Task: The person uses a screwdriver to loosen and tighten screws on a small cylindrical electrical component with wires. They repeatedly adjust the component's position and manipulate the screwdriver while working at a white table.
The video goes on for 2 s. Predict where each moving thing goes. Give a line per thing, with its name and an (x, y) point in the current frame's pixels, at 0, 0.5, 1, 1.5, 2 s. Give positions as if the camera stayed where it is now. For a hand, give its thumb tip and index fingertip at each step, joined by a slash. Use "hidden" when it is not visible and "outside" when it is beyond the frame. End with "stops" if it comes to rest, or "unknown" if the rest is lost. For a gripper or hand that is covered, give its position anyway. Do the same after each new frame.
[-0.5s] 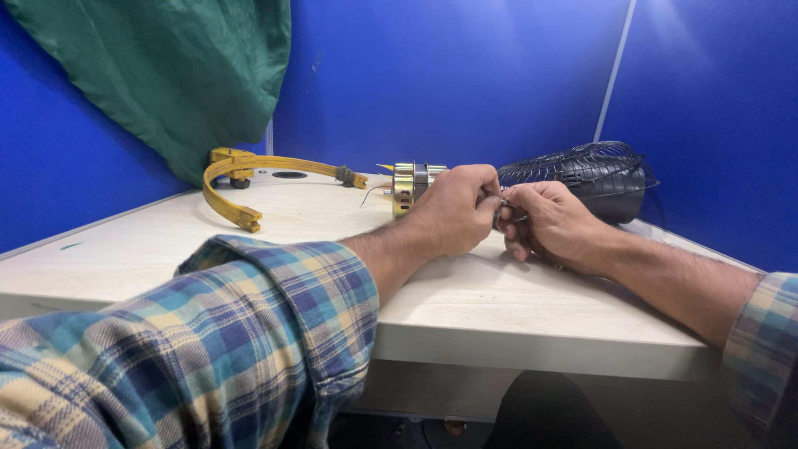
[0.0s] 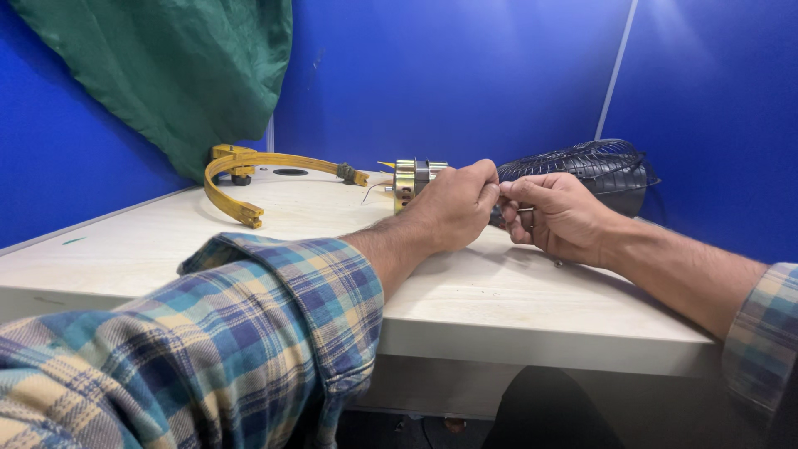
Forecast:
small metal washer: (501, 187) (505, 187) (508, 197) (498, 195) (553, 176)
left hand: (492, 183)/(490, 197) (499, 183)/(494, 201) (497, 195)/(495, 201) (497, 184)/(491, 210) (482, 197)/(475, 201)
right hand: (506, 183)/(503, 199) (506, 183)/(502, 201) (508, 187)/(510, 207) (503, 196)/(501, 200) (562, 183)/(559, 184)

